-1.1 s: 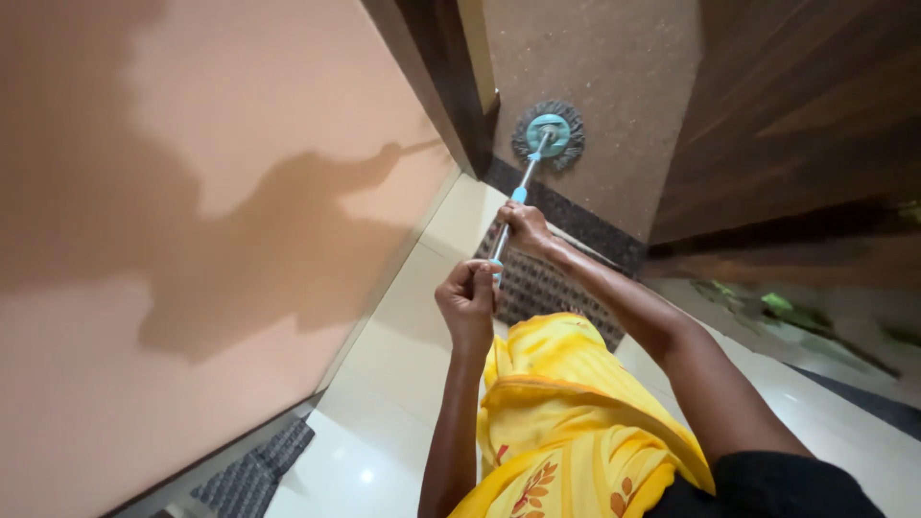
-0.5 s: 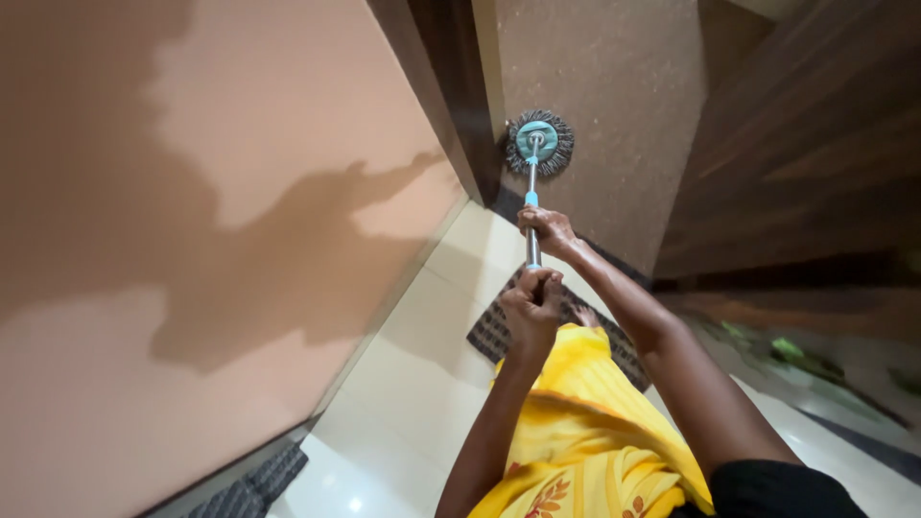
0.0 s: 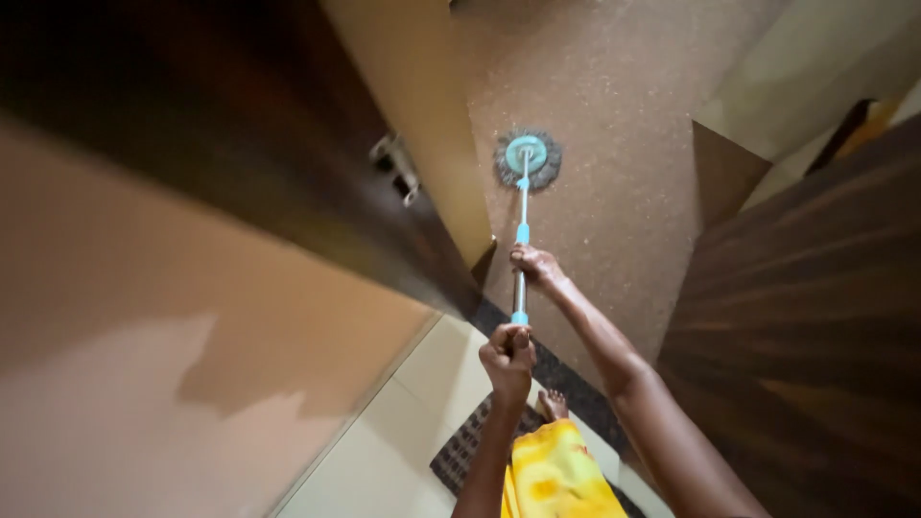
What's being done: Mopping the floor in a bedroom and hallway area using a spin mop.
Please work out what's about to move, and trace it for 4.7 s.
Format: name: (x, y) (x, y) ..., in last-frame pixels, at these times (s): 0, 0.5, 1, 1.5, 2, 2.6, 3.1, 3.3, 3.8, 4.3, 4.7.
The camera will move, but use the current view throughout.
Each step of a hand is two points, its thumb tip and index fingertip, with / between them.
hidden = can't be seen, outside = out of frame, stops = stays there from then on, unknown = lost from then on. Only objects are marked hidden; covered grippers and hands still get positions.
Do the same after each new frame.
spin mop with turquoise head and metal handle: (524, 210) (586, 159) (546, 250) (419, 436) (451, 397) (544, 221) (653, 206) (645, 239) (539, 342) (435, 461) (487, 408)
left hand: (524, 329)/(527, 331) (553, 263)/(559, 262) (527, 375)/(535, 372) outside outside (517, 328)/(524, 332) (608, 284)/(617, 297) (600, 337)/(610, 346) (488, 485)/(500, 492) outside outside
right hand: (516, 263)/(516, 261) (566, 220)/(564, 215) (532, 300)/(534, 295) (434, 443)/(433, 444) (456, 414)/(456, 415) (535, 276)/(535, 269) (620, 252)/(623, 248) (615, 278)/(611, 276) (519, 371)/(522, 368) (436, 464)/(436, 464) (483, 429)/(477, 428)

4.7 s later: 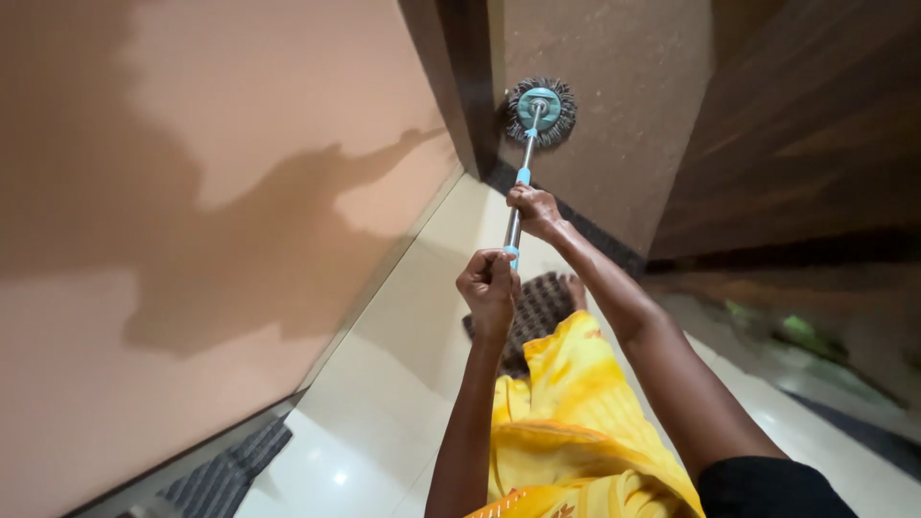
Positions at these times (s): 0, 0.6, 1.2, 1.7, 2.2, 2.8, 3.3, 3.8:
spin mop with turquoise head and metal handle: (527, 158) (676, 3) outside outside outside outside outside outside
left hand: (502, 254)/(509, 258) (648, 106)/(652, 112) outside outside outside outside outside outside
right hand: (516, 208)/(512, 204) (641, 92)/(635, 83) (763, 62)/(754, 54) outside outside outside outside outside

